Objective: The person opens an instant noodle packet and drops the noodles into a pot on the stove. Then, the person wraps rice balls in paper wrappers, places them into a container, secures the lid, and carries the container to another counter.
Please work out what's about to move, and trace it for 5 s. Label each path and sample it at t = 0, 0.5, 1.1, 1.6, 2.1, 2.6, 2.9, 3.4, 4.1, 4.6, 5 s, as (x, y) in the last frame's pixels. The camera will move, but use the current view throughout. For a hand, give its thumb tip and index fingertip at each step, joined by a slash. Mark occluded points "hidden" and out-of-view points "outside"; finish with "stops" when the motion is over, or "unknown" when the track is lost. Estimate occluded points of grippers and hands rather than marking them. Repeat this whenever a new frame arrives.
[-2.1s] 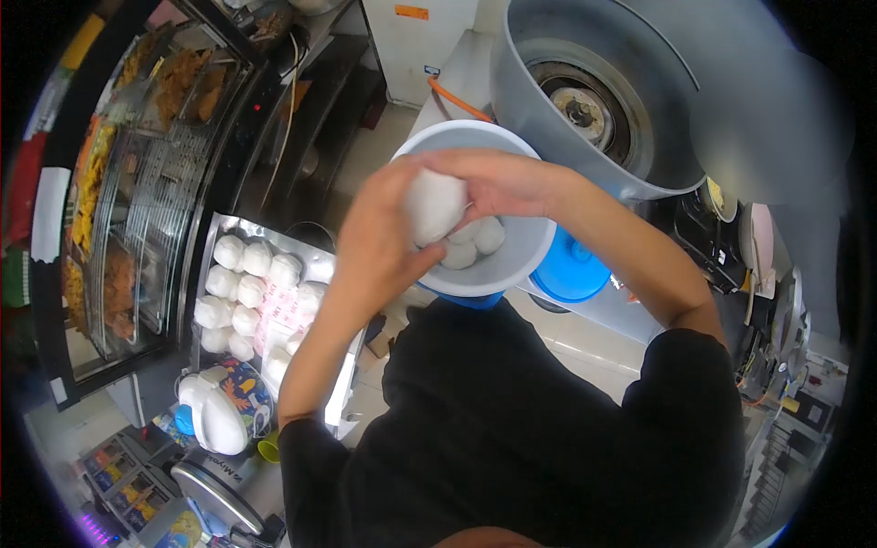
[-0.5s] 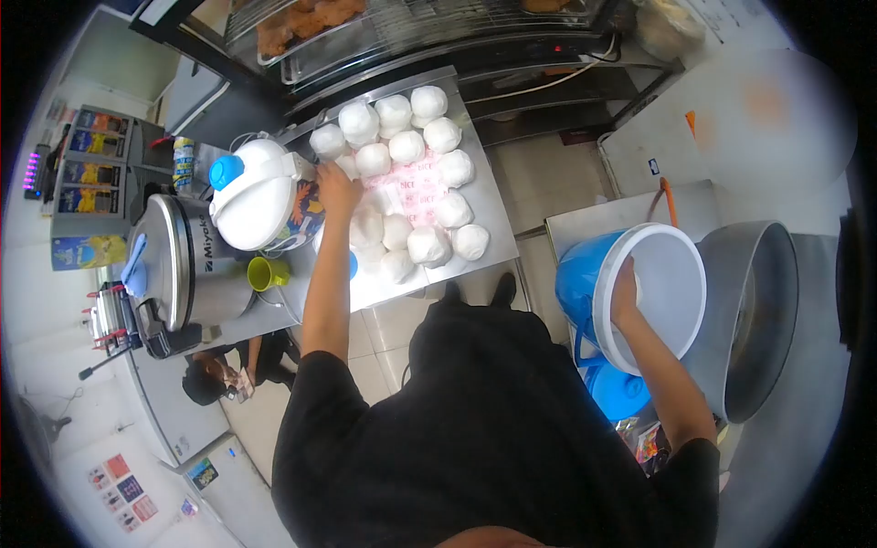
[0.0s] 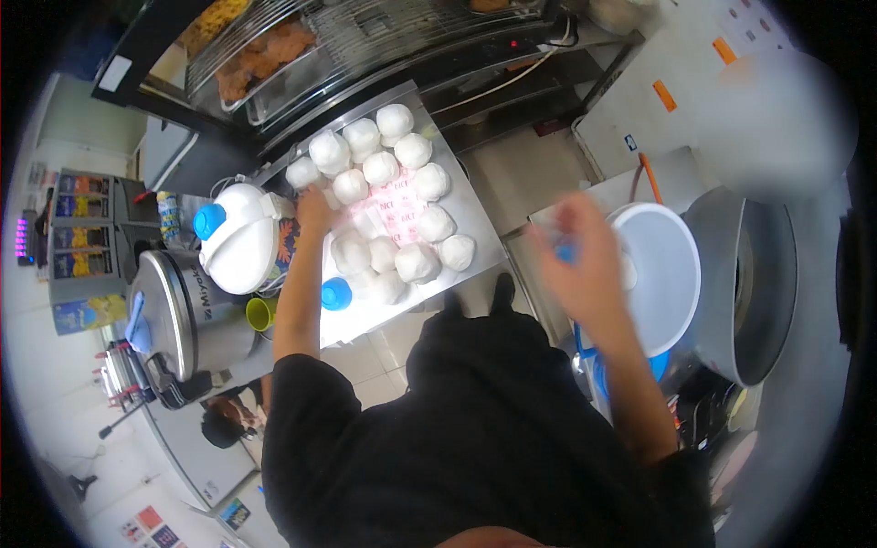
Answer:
white wrapped rice ball: (325, 199) (321, 200) (424, 227) (608, 252) (624, 304) hidden hidden hidden hidden hidden hidden
white wrapped rice ball: (430, 182) (436, 183) (653, 280) (618, 244) (616, 242) (616, 242) hidden hidden hidden hidden hidden
white wrapped rice ball: (412, 151) (412, 151) (412, 151) (412, 151) (412, 151) (412, 151) (412, 151) (408, 150) (579, 270) (615, 288) hidden
white wrapped rice ball: (351, 186) (351, 186) (351, 186) (351, 186) (351, 186) (351, 186) (351, 186) (347, 183) (349, 185) (338, 210) (668, 249)
left hand: (345, 211)/(315, 191) (337, 224)/(316, 205) (415, 259)/(436, 207) (592, 283)/(634, 231) (589, 313)/(618, 301) (594, 305)/(605, 300) (567, 277)/(576, 271) (365, 185)/(328, 183) (365, 183)/(338, 186) (351, 211)/(330, 201) (654, 285)/(695, 235)
right hand: (536, 230)/(559, 210) (418, 185)/(431, 170) (655, 268)/(643, 259) (624, 236)/(624, 237) (707, 277)/(711, 255) (677, 283)/(679, 257) (632, 298)/(630, 274) (398, 168)/(402, 136) (571, 323)/(572, 232) (610, 324)/(624, 279) (617, 330)/(630, 282)

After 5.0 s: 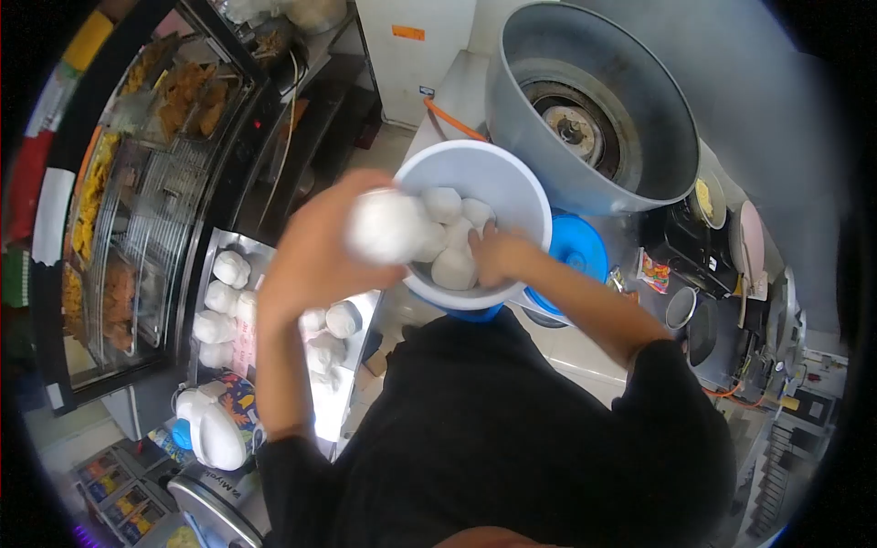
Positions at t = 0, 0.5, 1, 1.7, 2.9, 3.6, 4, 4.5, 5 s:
white wrapped rice ball: (385, 226) (478, 205) (472, 204) hidden hidden hidden hidden hidden hidden
white wrapped rice ball: (247, 306) hidden hidden hidden (430, 229) (479, 211) hidden hidden hidden
white wrapped rice ball: (211, 326) (211, 326) (211, 326) (211, 326) (193, 328) (434, 220) (442, 218) hidden hidden
left hand: (396, 271)/(395, 186) (494, 227)/(473, 181) (497, 208)/(480, 192) (214, 318)/(214, 312) (201, 324)/(179, 320) (430, 257)/(466, 228) (439, 267)/(446, 243) (359, 380)/(356, 345) (227, 300)/(206, 294)
right hand: (494, 276)/(475, 225) (486, 281)/(477, 231) (483, 280)/(481, 266) (304, 276)/(305, 265) (425, 263)/(397, 230) (506, 235)/(481, 198) (464, 237)/(428, 214) (234, 289)/(207, 261) (226, 287)/(210, 278)

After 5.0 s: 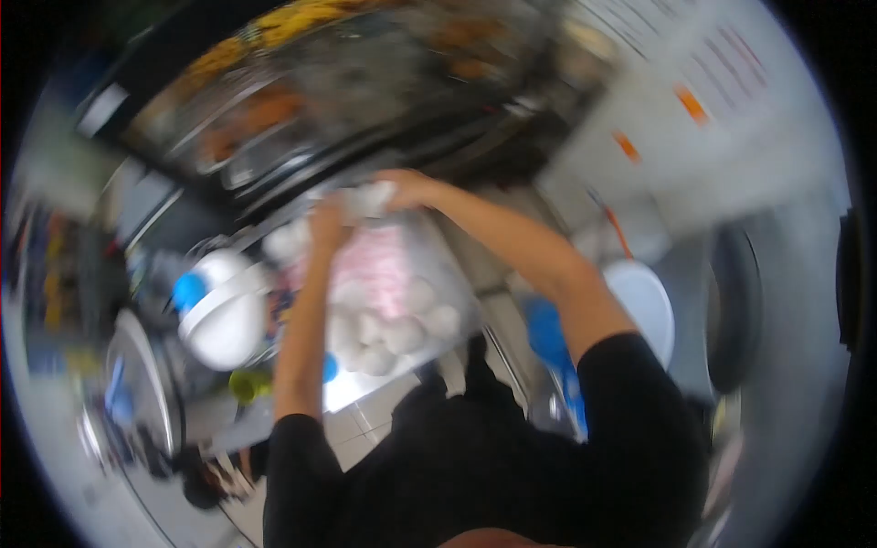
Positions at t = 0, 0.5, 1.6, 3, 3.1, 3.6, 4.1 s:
white wrapped rice ball: (377, 196) (636, 311) (651, 336) hidden hidden hidden hidden
white wrapped rice ball: (338, 208) (352, 203) (620, 352) hidden hidden hidden hidden
white wrapped rice ball: hidden (380, 202) (380, 202) (376, 206) (386, 214) (648, 335) (620, 365)
white wrapped rice ball: (304, 230) (304, 230) (304, 230) (315, 226) (312, 227) (317, 227) (483, 217)
left hand: (352, 217)/(339, 194) (355, 219)/(352, 182) (617, 375)/(638, 349) (332, 235)/(303, 211) (337, 231)/(308, 211) (335, 236)/(309, 216) (524, 248)/(526, 201)
right hand: (386, 212)/(372, 188) (628, 322)/(634, 298) (659, 322)/(656, 309) (373, 220)/(368, 200) (378, 230)/(373, 214) (645, 365)/(642, 313) (618, 380)/(620, 354)

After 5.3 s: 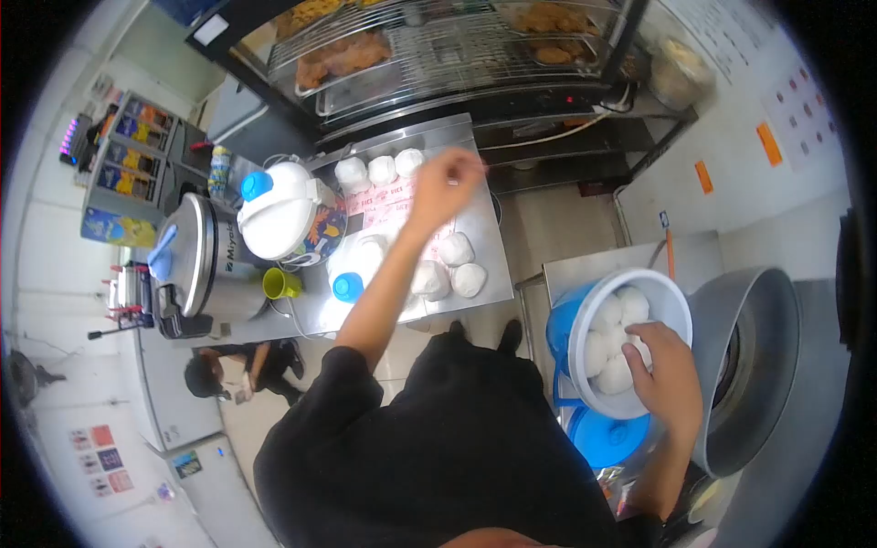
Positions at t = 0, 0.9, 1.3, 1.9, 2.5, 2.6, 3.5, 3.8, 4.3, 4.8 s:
white wrapped rice ball: (410, 163) (409, 156) (575, 274) (623, 341) stops
white wrapped rice ball: (382, 170) (377, 167) (389, 163) (492, 154) (631, 320) (631, 320) hidden hidden (619, 311) (619, 311)
white wrapped rice ball: (352, 173) (352, 173) (352, 173) (352, 173) (352, 173) (352, 173) (354, 167) (350, 169) (313, 174) (314, 273)
white wrapped rice ball: hidden hidden hidden hidden hidden hidden hidden hidden (353, 174) (390, 213)
left hand: (483, 173)/(478, 163) (385, 178)/(381, 157) (394, 178)/(390, 151) (479, 177)/(508, 135) (607, 324)/(642, 321) (613, 328)/(641, 322) (367, 167)/(365, 151) (361, 166)/(364, 160) (313, 193)/(329, 154) (315, 301)/(352, 250)
right hand: (630, 349)/(635, 333) (378, 168)/(386, 147) (568, 307)/(566, 244) (617, 364)/(642, 330) (658, 384)/(680, 358) (654, 380)/(675, 352) (444, 219)/(436, 200) (414, 214)/(410, 201) (345, 167)/(352, 164) (363, 234)/(371, 229)

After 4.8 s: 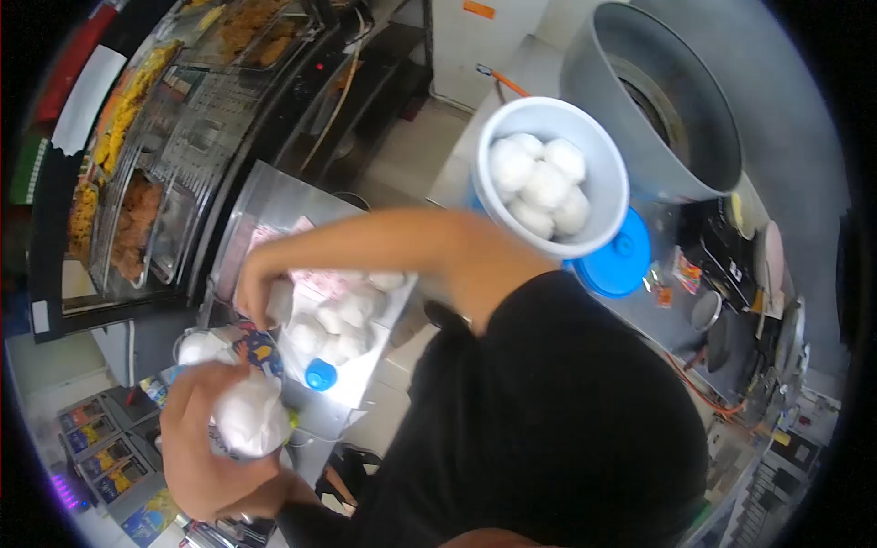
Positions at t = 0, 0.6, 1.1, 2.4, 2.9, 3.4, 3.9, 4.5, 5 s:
white wrapped rice ball: (251, 415) (561, 216) (559, 212) (553, 216) (553, 216) (553, 216) (553, 216) (553, 216) hidden
white wrapped rice ball: (274, 297) (529, 134) stops
white wrapped rice ball: hidden hidden hidden (403, 300) (586, 208) (610, 203) (587, 237) (587, 237) hidden
white wrapped rice ball: hidden hidden hidden (358, 301) (468, 180) (583, 163) (547, 144) (547, 144) hidden
white wrapped rice ball: (355, 339) (355, 339) (355, 339) (355, 339) (355, 339) (355, 339) (355, 339) (416, 324) (548, 174)
left hand: (269, 437)/(240, 376) (549, 241)/(578, 194) (542, 225)/(579, 206) (373, 315)/(347, 291) (497, 217)/(494, 143) (580, 172)/(606, 141) (359, 329)/(331, 310) (368, 342)/(336, 324) (364, 348)/(340, 327)
right hand: (271, 335)/(274, 324) (540, 145)/(550, 118) (550, 157)/(543, 124) (411, 326)/(392, 286) (580, 234)/(579, 187) (608, 242)/(609, 212) (393, 313)/(374, 304) (439, 353)/(401, 314) (558, 200)/(538, 153)

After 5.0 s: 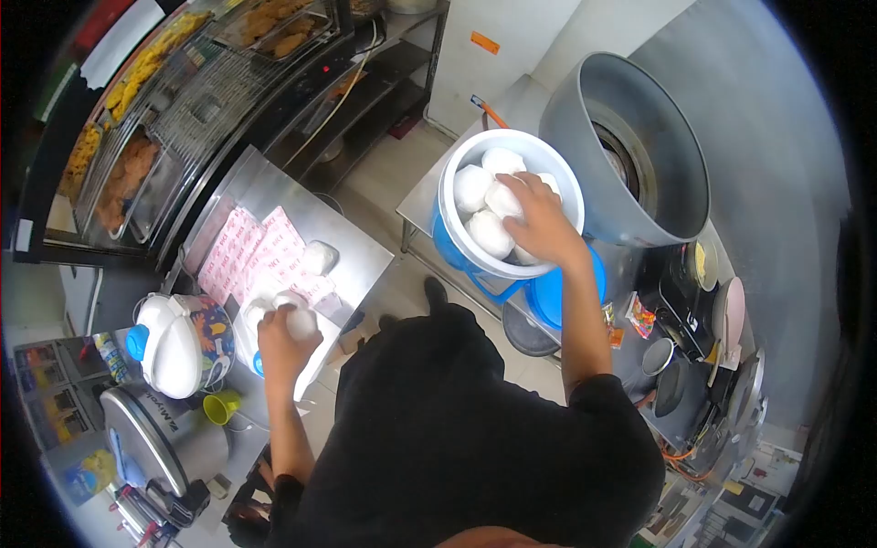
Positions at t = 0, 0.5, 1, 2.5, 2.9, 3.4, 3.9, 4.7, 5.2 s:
white wrapped rice ball: (297, 323) (503, 177) (468, 200) hidden hidden hidden hidden hidden hidden
white wrapped rice ball: (319, 258) (319, 258) (319, 258) (514, 156) (511, 156) (518, 160) stops
white wrapped rice ball: hidden hidden (263, 321) (488, 236) (505, 229) (496, 228) stops
white wrapped rice ball: hidden hidden hidden hidden (311, 325) (271, 337) (277, 331) (462, 244) (578, 217)
white wrapped rice ball: hidden hidden (280, 310) (280, 310) (280, 310) (280, 310) (283, 303) (558, 184) (557, 181)
left hand: (314, 335)/(294, 311) (492, 197)/(516, 163) (453, 215)/(469, 176) (486, 275)/(511, 202) (497, 260)/(522, 210) (288, 332)/(257, 335) (302, 332)/(265, 327) (443, 276)/(443, 210) (551, 257)/(580, 223)
right hand: (512, 223)/(501, 178) (524, 232)/(515, 186) (491, 225)/(480, 185) (517, 176)/(520, 128) (513, 170)/(528, 140) (372, 294)/(356, 270) (283, 326)/(261, 303) (554, 210)/(562, 161) (580, 212)/(578, 183)

